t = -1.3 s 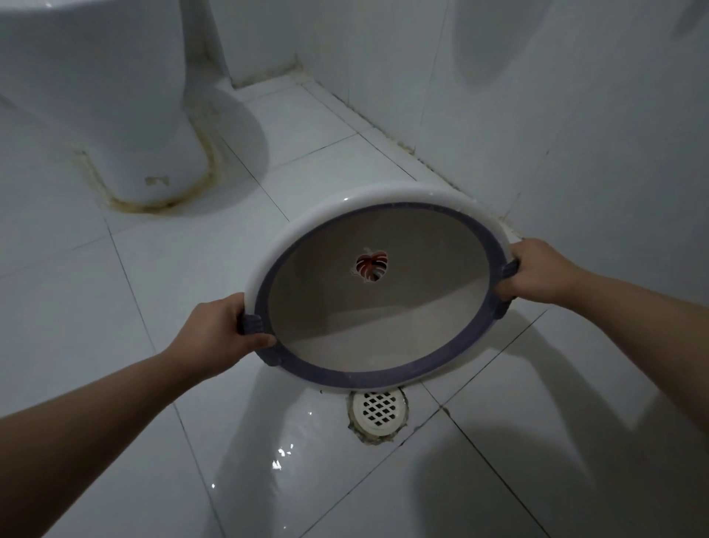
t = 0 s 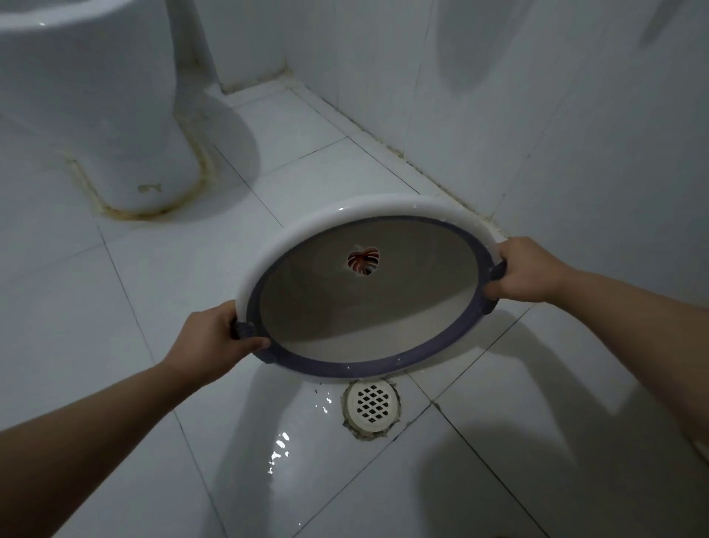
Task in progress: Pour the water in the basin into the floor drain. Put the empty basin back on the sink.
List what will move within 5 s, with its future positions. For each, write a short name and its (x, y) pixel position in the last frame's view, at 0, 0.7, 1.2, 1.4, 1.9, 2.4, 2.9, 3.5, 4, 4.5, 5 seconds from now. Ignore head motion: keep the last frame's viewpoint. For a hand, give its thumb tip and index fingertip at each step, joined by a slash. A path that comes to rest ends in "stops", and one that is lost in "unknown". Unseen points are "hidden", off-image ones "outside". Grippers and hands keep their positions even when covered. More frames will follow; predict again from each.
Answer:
white basin with purple rim: (371, 288) (369, 285) (369, 286) (368, 292) (357, 305) (341, 304) (328, 273) (288, 101) hidden hidden hidden
left hand: (266, 336)/(254, 317) (264, 339)/(254, 320) (264, 337)/(252, 318) (264, 336)/(246, 322) (246, 297)/(239, 287) (220, 264)/(225, 268) (207, 224)/(220, 245) (51, 0)/(80, 45) unknown
right hand: (485, 297)/(481, 286) (485, 302)/(487, 290) (485, 297)/(491, 287) (484, 294)/(492, 285) (466, 276)/(460, 258) (438, 236)/(430, 245) (425, 211)/(418, 226) (457, 13)/(445, 54) unknown

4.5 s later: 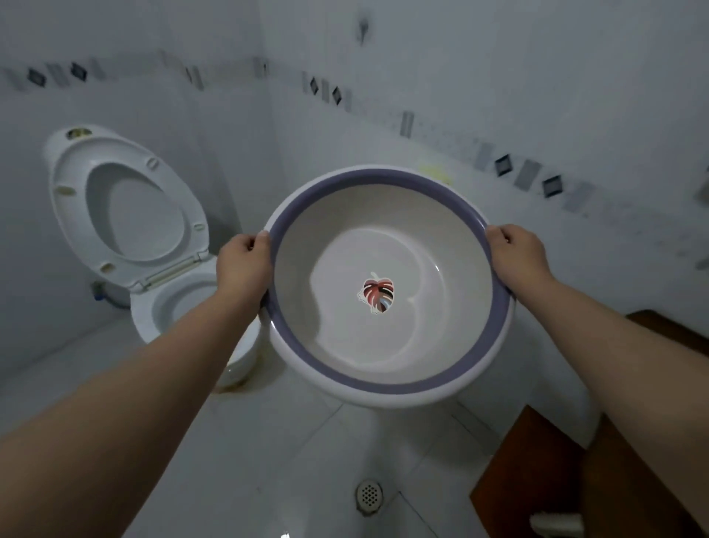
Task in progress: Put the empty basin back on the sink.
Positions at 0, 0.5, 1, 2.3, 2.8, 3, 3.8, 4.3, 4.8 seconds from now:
white basin with purple rim: (383, 284) (549, 295) outside outside outside outside outside outside outside
left hand: (261, 228)/(271, 247) (422, 184)/(424, 212) outside/(692, 275) outside outside outside outside outside outside
right hand: (492, 224)/(485, 239) outside outside outside outside outside outside outside outside

